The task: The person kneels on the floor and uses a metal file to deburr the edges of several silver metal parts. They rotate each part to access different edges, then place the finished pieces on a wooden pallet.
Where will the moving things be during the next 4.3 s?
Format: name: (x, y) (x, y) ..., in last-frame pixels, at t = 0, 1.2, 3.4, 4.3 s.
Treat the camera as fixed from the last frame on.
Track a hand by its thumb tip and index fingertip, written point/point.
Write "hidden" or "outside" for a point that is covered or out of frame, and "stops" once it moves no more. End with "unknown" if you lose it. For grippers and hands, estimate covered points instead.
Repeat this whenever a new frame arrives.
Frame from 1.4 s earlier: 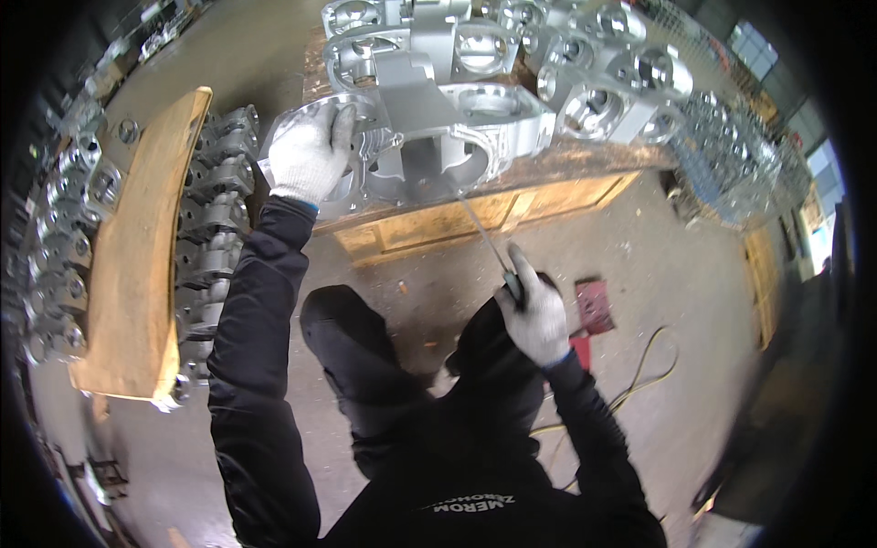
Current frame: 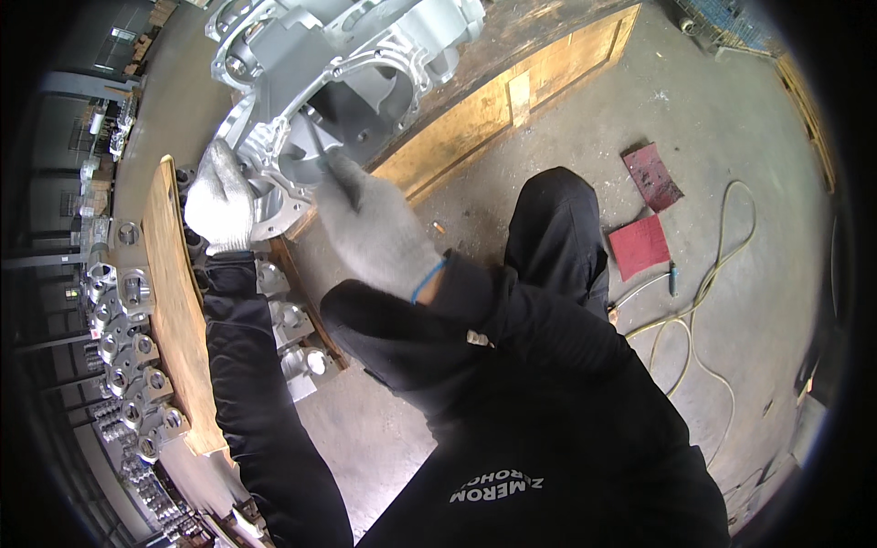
metal file with green and black handle: (321, 148) hidden (370, 91) (409, 98)
left hand: (220, 148)/(222, 148) (231, 140)/(237, 142) (251, 143)/(245, 155) (274, 130)/(265, 127)
right hand: (325, 191)/(324, 173) (376, 109)/(365, 102) (405, 116)/(390, 115) (416, 135)/(411, 113)

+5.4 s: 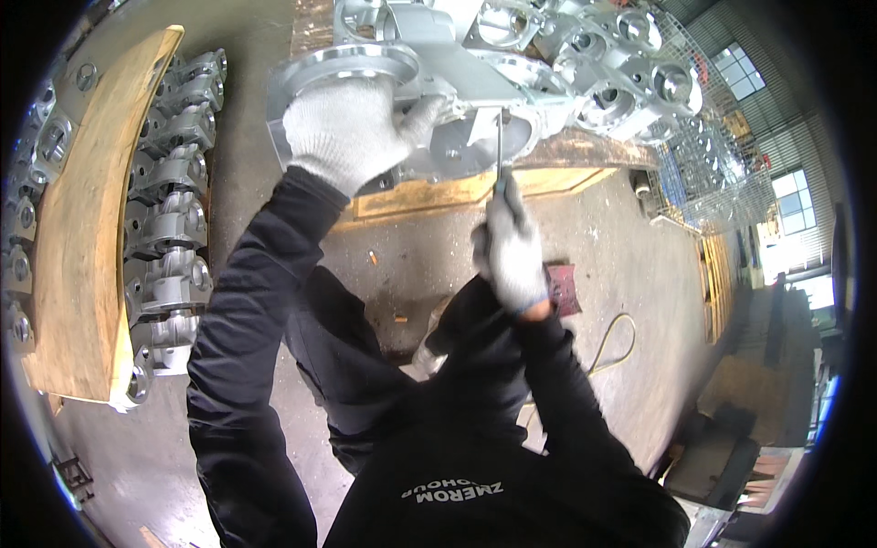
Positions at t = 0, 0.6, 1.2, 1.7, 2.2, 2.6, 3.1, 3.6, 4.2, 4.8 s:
metal file with green and black handle: (500, 158) (495, 166) (495, 154) (496, 176) (499, 158) (513, 182) (513, 137) (517, 140) (511, 151) (500, 139)
left hand: (445, 103)/(384, 103) (429, 108)/(383, 92) (431, 108)/(390, 87) (432, 108)/(392, 87) (428, 108)/(393, 75) (460, 146)/(450, 100) (527, 176)/(510, 169) (550, 171)/(531, 181) (531, 179)/(515, 159) (532, 179)/(519, 190)
right hand: (491, 188)/(493, 166) (488, 183)/(491, 157) (487, 190)/(492, 159) (488, 205)/(497, 177) (489, 194)/(490, 168) (523, 210)/(508, 200) (536, 182)/(543, 183) (559, 191)/(557, 175) (527, 188)/(507, 177) (535, 175)/(523, 162)

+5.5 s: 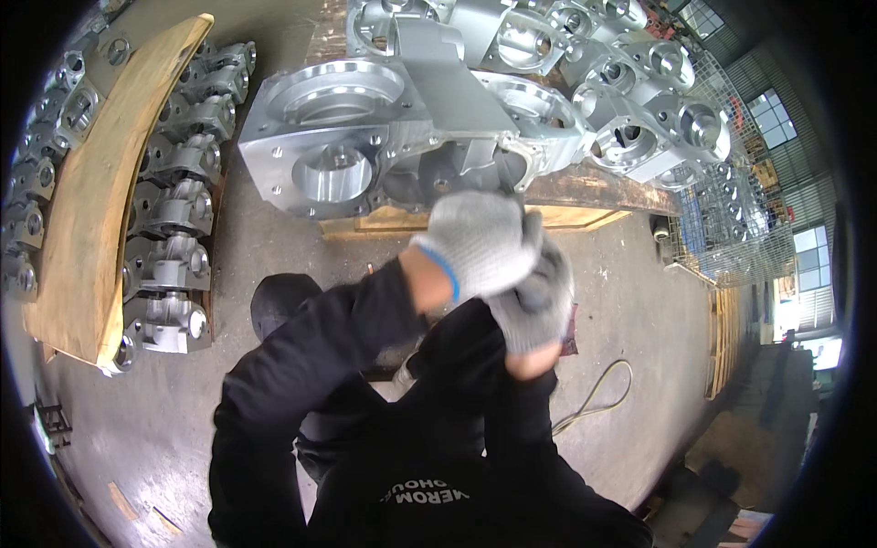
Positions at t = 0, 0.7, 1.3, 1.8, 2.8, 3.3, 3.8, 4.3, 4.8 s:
metal file with green and black handle: (506, 182) (507, 176) (518, 195) (515, 175) (521, 171) (534, 216) (534, 225) (495, 209) (486, 210)
left hand: (523, 220)/(504, 217) (411, 136)/(380, 129) (409, 116)/(382, 108) (407, 122)/(388, 116) (405, 113)/(383, 90) (413, 112)/(390, 93) (418, 121)/(392, 107) (433, 137)/(399, 103) (422, 147)/(379, 105)
right hand: (522, 216)/(504, 193) (511, 189)/(502, 202) (523, 198)/(516, 217) (522, 188)/(516, 207) (524, 181)/(516, 199) (548, 247)/(533, 257) (545, 261)/(529, 265) (511, 226)/(491, 236) (486, 215)/(467, 241)

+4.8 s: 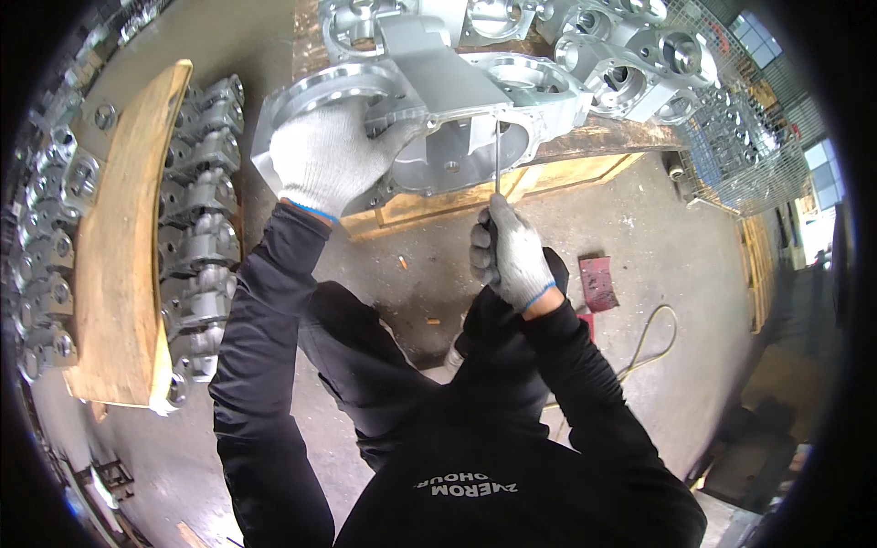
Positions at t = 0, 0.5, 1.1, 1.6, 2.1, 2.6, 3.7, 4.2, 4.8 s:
metal file with green and black handle: (497, 175) (492, 172) (401, 171) (403, 183) (399, 164) (407, 171) (415, 188) (439, 187) (444, 189)
left hand: (422, 128)/(374, 100) (400, 130)/(361, 97) (351, 116)/(322, 106) (351, 118)/(322, 110) (372, 127)/(334, 111) (389, 128)/(363, 91) (388, 125)/(352, 90) (391, 127)/(354, 94) (390, 129)/(359, 94)
right hand: (498, 180)/(486, 208) (485, 187)/(475, 212) (417, 194)/(382, 192) (416, 182)/(383, 185) (418, 193)/(404, 183) (437, 206)/(420, 186) (455, 230)/(440, 198) (457, 210)/(442, 194) (454, 199)/(444, 187)

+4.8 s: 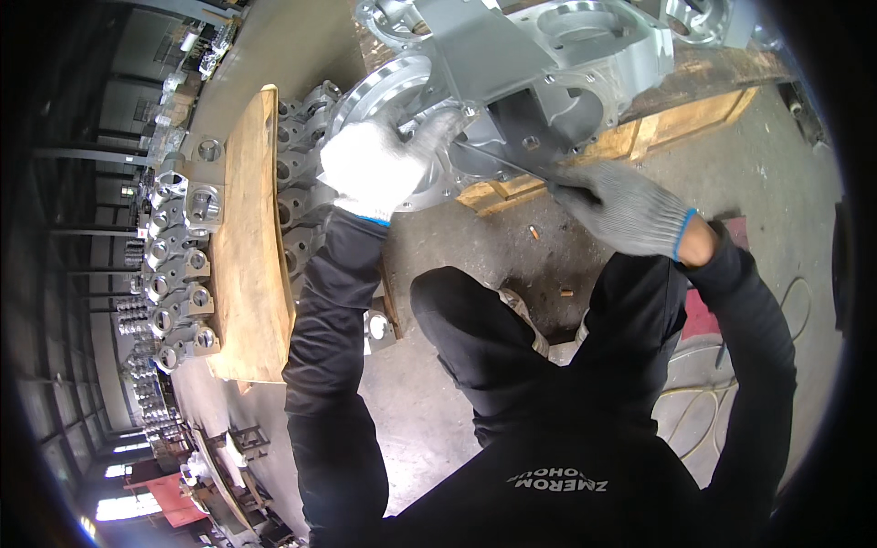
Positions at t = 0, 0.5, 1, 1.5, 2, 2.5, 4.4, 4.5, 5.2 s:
metal file with green and black handle: (526, 170) (483, 151) (489, 161) (474, 159) (469, 139) (482, 145) (475, 158) (476, 154) (485, 177)
left hand: (448, 121)/(410, 92) (432, 119)/(401, 109) (409, 117)/(384, 113) (397, 113)/(381, 111) (401, 114)/(384, 112) (399, 117)/(382, 113) (465, 176)/(495, 181) (468, 170)/(501, 178) (499, 193)/(514, 222)
right hand: (536, 181)/(529, 166) (516, 178)/(507, 180) (512, 183)/(491, 180) (484, 174)/(462, 200) (481, 176)/(456, 185) (494, 172)/(482, 151) (495, 188)/(492, 183) (498, 185)/(493, 181) (513, 212)/(511, 203)

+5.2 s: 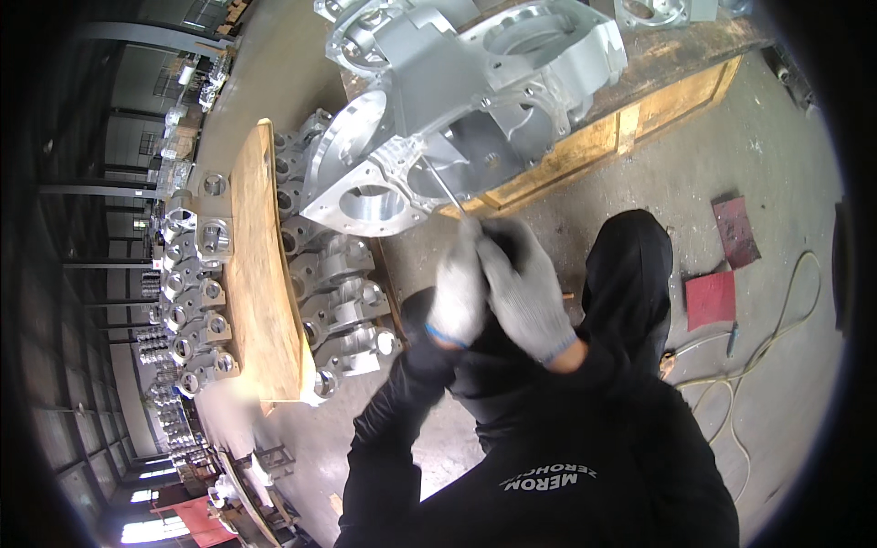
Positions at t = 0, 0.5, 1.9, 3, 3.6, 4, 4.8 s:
metal file with green and black handle: (452, 199) (454, 191) (465, 186) (454, 181) (470, 190) (467, 188) (464, 218)
left hand: (464, 213)/(487, 237) (472, 205)/(497, 234) (485, 193)/(515, 220) (465, 191)/(512, 214) (364, 161)/(359, 158) (357, 165)/(355, 157) (355, 168)/(348, 163)
right hand: (480, 229)/(482, 220) (487, 227)/(483, 218) (510, 230)/(496, 213) (493, 222)/(488, 199) (495, 215)/(491, 189) (479, 214)/(482, 185) (503, 267)/(490, 267)

